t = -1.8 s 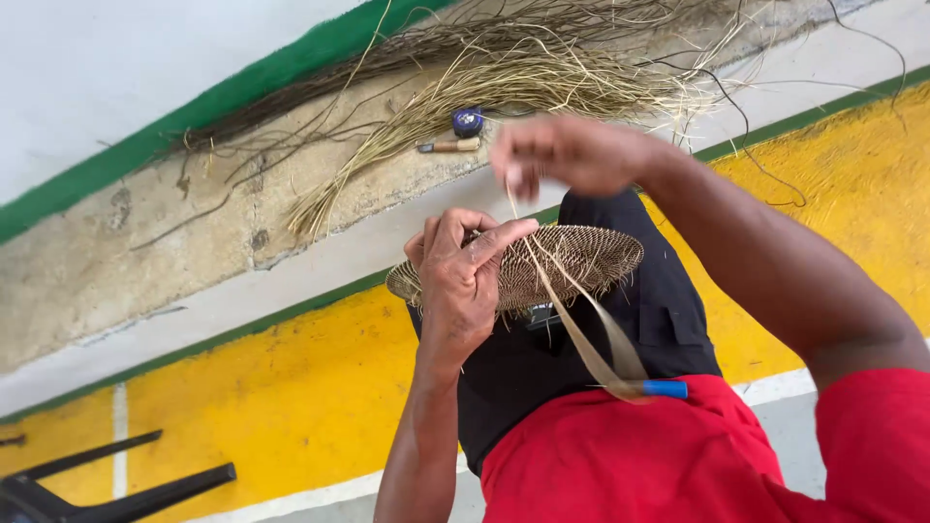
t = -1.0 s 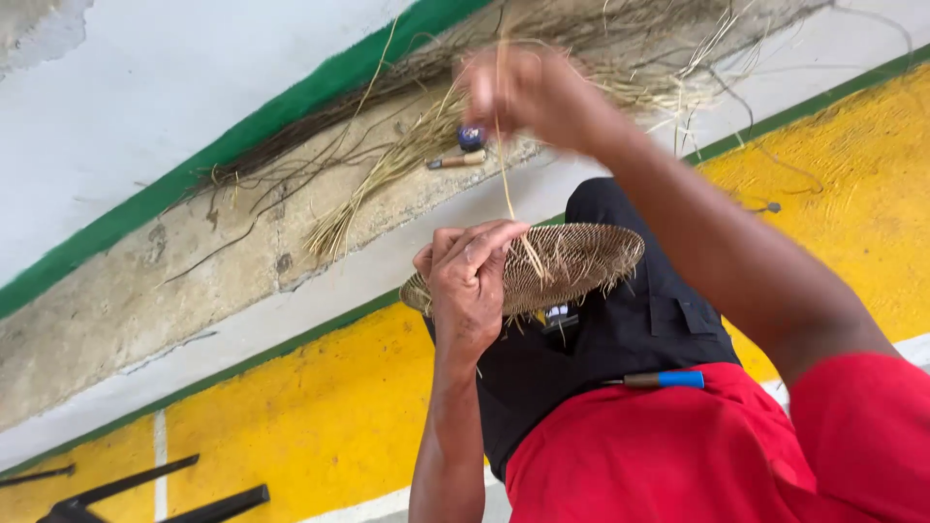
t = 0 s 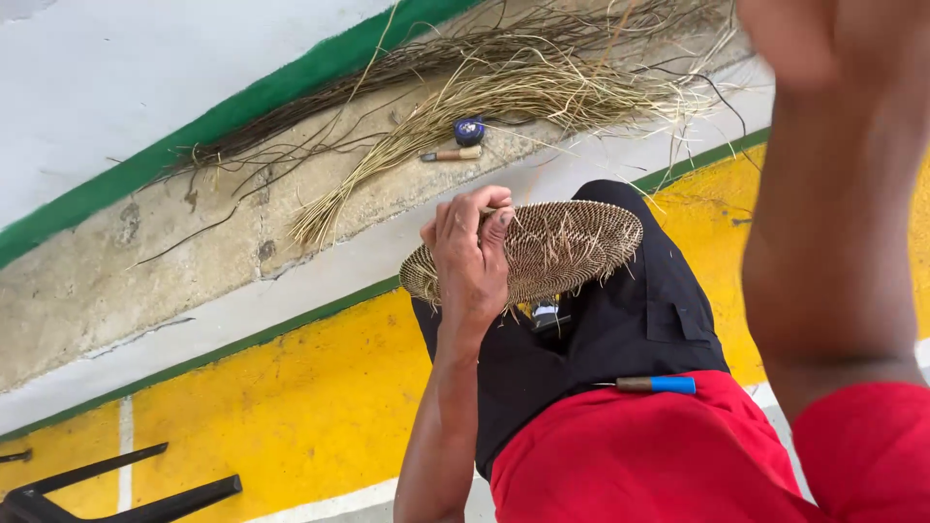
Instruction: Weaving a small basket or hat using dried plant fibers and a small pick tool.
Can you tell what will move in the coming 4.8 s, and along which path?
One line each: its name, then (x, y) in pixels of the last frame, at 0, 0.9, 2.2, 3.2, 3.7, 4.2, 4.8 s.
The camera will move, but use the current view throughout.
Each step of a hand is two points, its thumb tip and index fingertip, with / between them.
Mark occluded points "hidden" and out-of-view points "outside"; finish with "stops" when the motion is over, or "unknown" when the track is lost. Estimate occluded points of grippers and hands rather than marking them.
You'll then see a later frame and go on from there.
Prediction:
long pale weaving fiber strand: (528, 132) (543, 53) (567, 286) (502, 140) (580, 108) (562, 177) (542, 254)
left hand: (512, 209)/(504, 194) (506, 214)/(508, 207) (507, 242)/(520, 216) (502, 236)/(514, 221) (509, 237)/(524, 223) (507, 216)/(498, 195) (509, 219)/(507, 215)

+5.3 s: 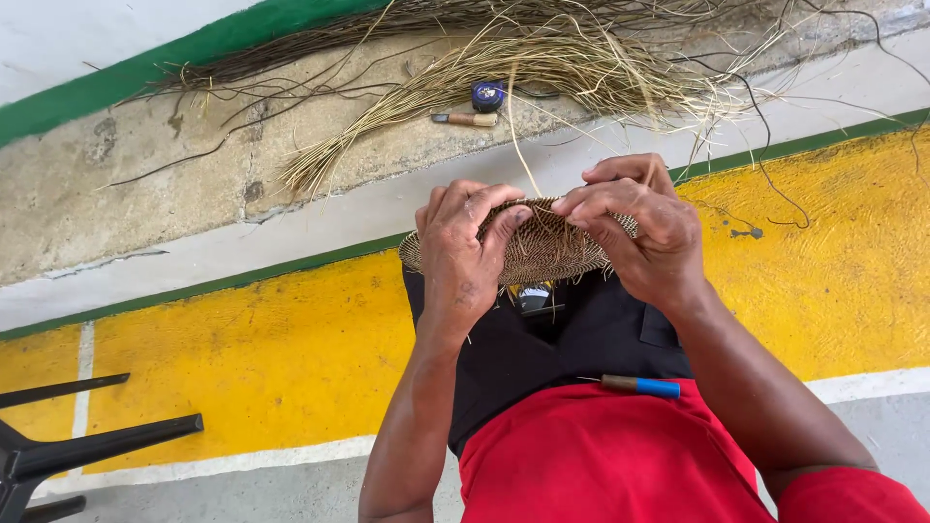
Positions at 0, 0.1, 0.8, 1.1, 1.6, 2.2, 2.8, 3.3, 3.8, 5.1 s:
long pale weaving fiber strand: (516, 138) (558, 23) (564, 41) (556, 37) (604, 139) (569, 368) (544, 278) (536, 117) (531, 177) (551, 52)
left hand: (527, 214)/(518, 194) (532, 214)/(516, 197) (527, 211)/(515, 201) (524, 210)/(515, 202) (525, 212)/(515, 206) (518, 228)/(543, 200) (522, 217)/(539, 200) (528, 212)/(546, 200) (527, 211)/(544, 201) (521, 197)/(534, 180)
right hand: (573, 224)/(581, 220) (574, 219)/(582, 217) (552, 230)/(551, 220) (540, 234)/(544, 212) (555, 218)/(553, 203) (564, 234)/(558, 228) (563, 18)/(551, 38) (543, 18)/(535, 40) (510, 68)/(494, 84) (583, 218)/(590, 214)

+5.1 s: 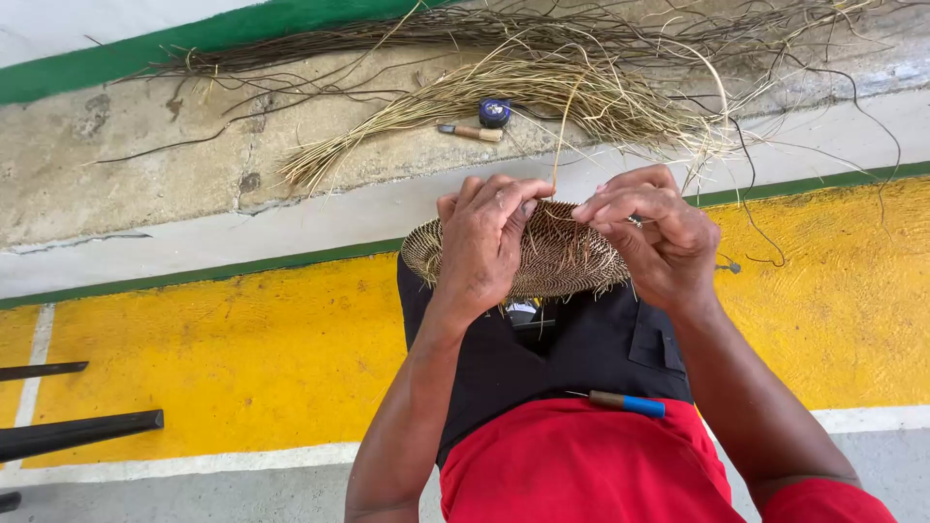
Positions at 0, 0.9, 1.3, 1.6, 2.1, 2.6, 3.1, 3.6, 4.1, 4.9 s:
small woven fiber basket: (526, 251) (529, 248) (537, 246) (548, 246) (542, 236) (536, 244) (535, 238) (524, 242) (519, 251) (526, 260)
long pale weaving fiber strand: (581, 76) (563, 328) (556, 260) (514, 102) (536, 154) (586, 115) (535, 229) (532, 108) (550, 144) (574, 253)
left hand: (535, 204)/(548, 189) (529, 218)/(542, 207) (531, 213)/(546, 205) (534, 211)/(550, 201) (538, 200)/(549, 195) (530, 195)/(538, 182) (540, 190)/(538, 189) (525, 203)/(538, 184) (525, 217)/(546, 188) (550, 230)/(572, 220)
right hand: (592, 228)/(600, 224) (553, 161)/(546, 152) (542, 182)/(533, 176) outside/(541, 16) (496, 20)/(483, 30) outside/(878, 16) (579, 278)/(565, 274) (570, 219)/(576, 208) (560, 232)/(554, 214) (587, 167)/(571, 151)

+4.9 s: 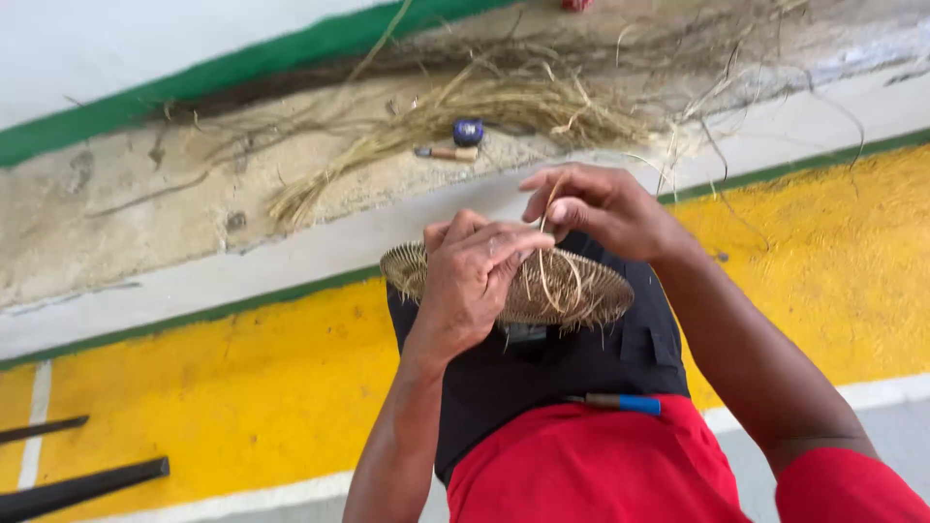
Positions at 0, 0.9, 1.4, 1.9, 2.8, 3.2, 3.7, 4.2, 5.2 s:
small woven fiber basket: (511, 283) (525, 272) (515, 268) (511, 275) (515, 282) (515, 278) (520, 283) (521, 277) (521, 265)
long pale weaving fiber strand: (559, 269) (556, 208) (554, 167) (573, 133) (609, 160) (540, 302) (530, 375) (488, 181) hidden
left hand: (531, 252)/(550, 240) (522, 237)/(535, 226) (520, 237)/(539, 219) (510, 245)/(541, 222) (515, 248)/(529, 212) (523, 245)/(523, 237) (509, 263)/(546, 246) (514, 259)/(539, 242) (516, 228)/(525, 216)

